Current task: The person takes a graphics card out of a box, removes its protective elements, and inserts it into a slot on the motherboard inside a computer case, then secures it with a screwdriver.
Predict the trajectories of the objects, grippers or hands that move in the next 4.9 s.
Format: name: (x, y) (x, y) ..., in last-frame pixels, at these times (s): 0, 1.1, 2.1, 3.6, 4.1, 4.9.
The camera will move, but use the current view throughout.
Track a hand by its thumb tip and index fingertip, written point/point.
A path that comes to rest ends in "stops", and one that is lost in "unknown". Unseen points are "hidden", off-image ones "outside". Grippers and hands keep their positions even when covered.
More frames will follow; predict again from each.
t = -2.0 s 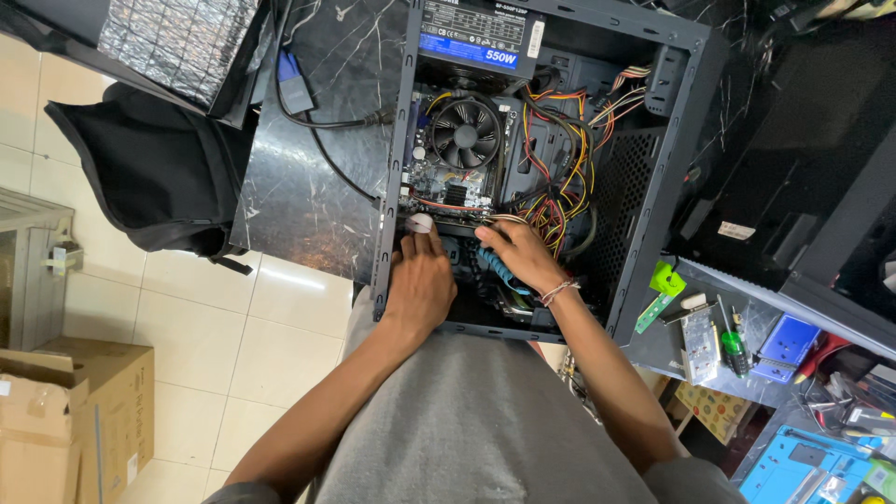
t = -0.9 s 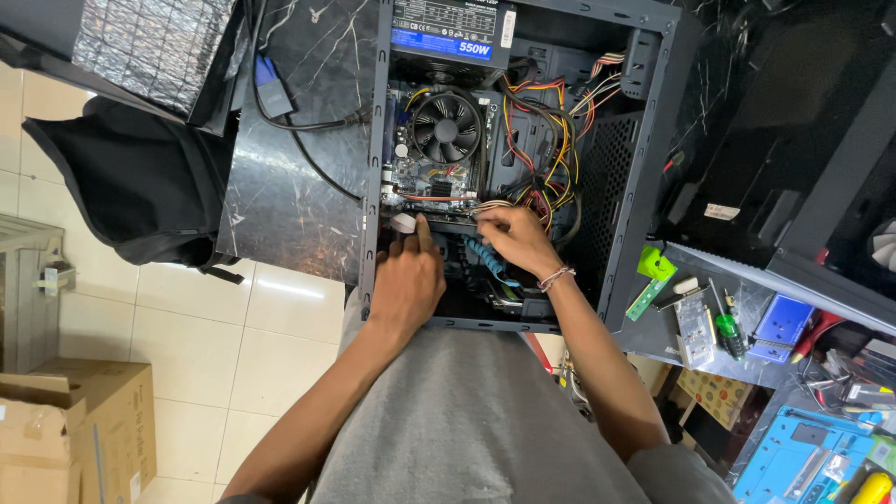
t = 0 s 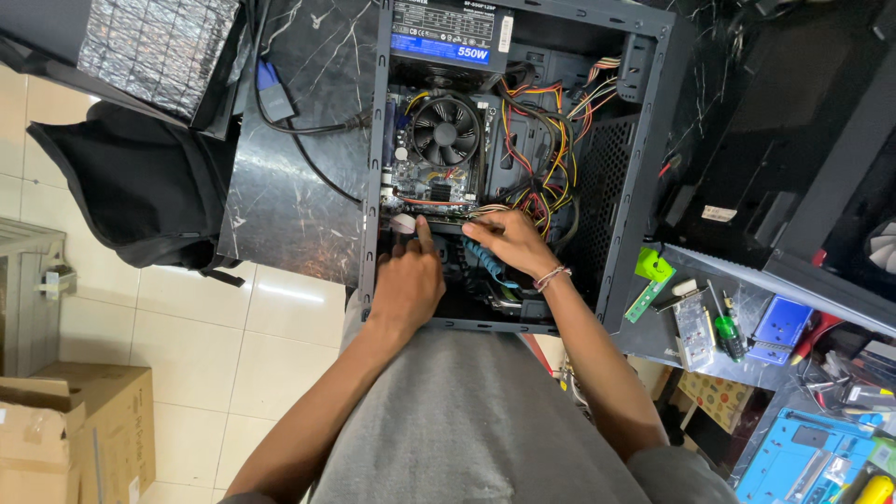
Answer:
green and black screwdriver: (725, 325) (725, 325) (725, 325) (747, 332) (734, 327) (760, 387)
left hand: (434, 261)/(418, 220) (445, 261)/(437, 222) (483, 275)/(478, 273) (754, 383)/(741, 371) (761, 355)/(736, 345) (786, 384)/(766, 382)
right hand: (468, 229)/(470, 226) (479, 234)/(477, 249) (512, 271)/(511, 251) (747, 359)/(761, 348) (736, 348)/(756, 340) (794, 366)/(793, 359)

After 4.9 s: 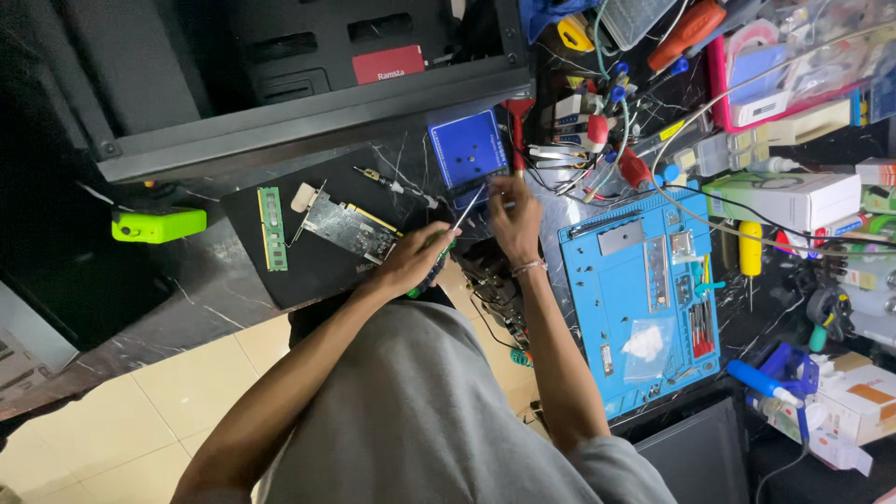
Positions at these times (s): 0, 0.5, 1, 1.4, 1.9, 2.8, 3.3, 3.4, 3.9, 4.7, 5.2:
green and black screwdriver: (444, 248) (419, 245) (417, 248) (412, 250) (393, 254) outside outside outside outside outside outside
small screw: hidden hidden hidden (462, 166) (431, 183) outside outside outside outside outside outside
left hand: (450, 231)/(456, 235) (421, 238)/(429, 241) (420, 243)/(430, 245) (414, 244)/(425, 244) (390, 253)/(408, 241) outside outside outside outside outside outside
right hand: (492, 193)/(489, 185) (472, 164)/(472, 155) (465, 171)/(469, 155) (464, 169)/(461, 164) (441, 183)/(438, 165) outside outside outside outside outside outside

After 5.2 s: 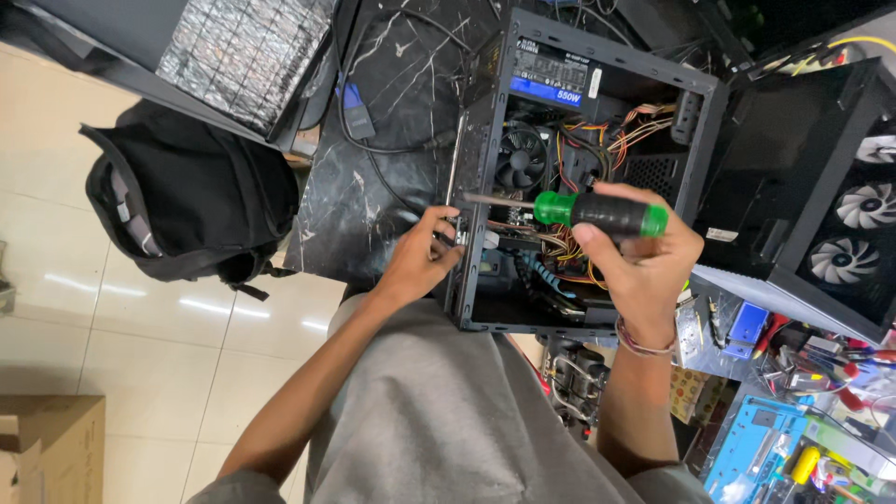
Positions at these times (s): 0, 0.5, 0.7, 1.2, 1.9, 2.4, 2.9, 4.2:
green and black screwdriver: (563, 209) (540, 217) (534, 218) (507, 222) (498, 227) (499, 229) (492, 251) (474, 252)
small screw: (461, 195) (468, 220) (469, 218) (462, 235) (457, 237) (457, 238) (452, 243) hidden
right hand: (575, 234)/(603, 199) (550, 217)/(565, 190) (535, 222)/(552, 199) (499, 225)/(511, 200) (494, 232)/(502, 208) (495, 238)/(504, 212) (496, 266)/(484, 240) (501, 274)/(494, 219)

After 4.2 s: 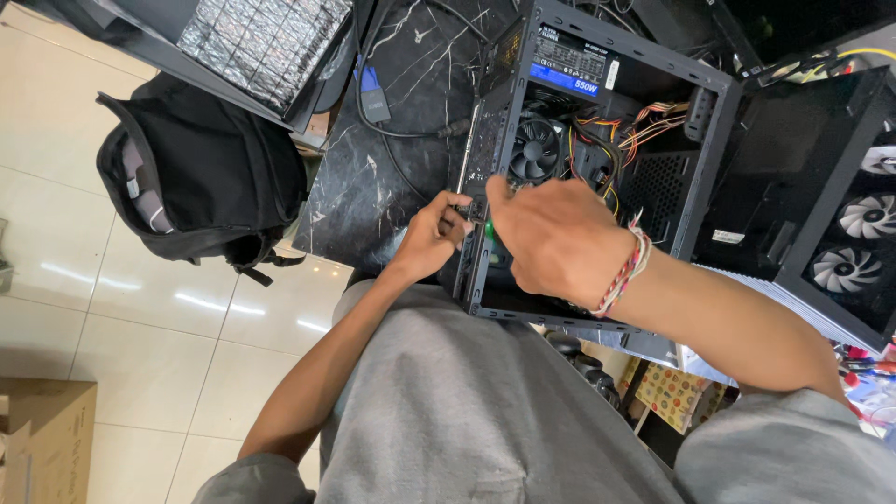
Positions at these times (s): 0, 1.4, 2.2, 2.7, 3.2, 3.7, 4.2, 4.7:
right hand: (516, 250)/(511, 196) (497, 211)/(519, 199) (506, 240)/(550, 228) (503, 245)/(539, 203) (528, 255)/(520, 206) (504, 243)/(540, 219) (499, 243)/(547, 239) (511, 265)/(517, 191)

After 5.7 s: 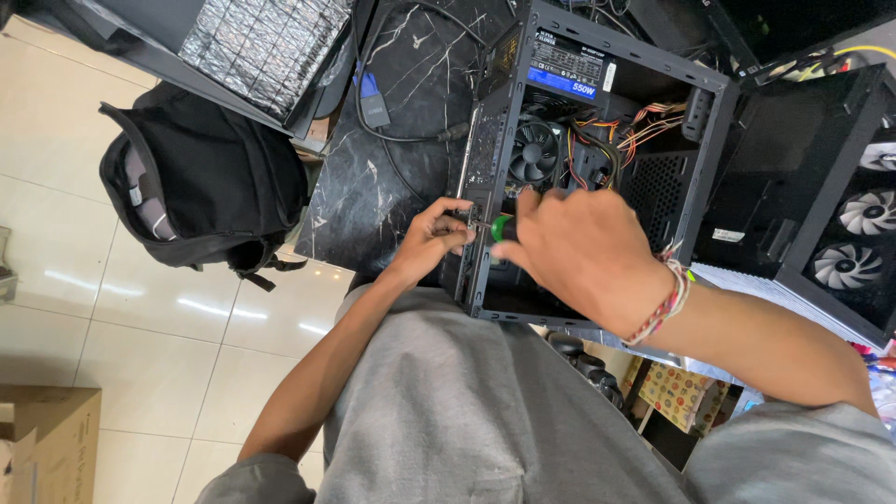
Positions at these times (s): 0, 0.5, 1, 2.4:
right hand: (507, 252)/(544, 210) (490, 254)/(542, 210) (519, 272)/(509, 214) (519, 257)/(537, 213)

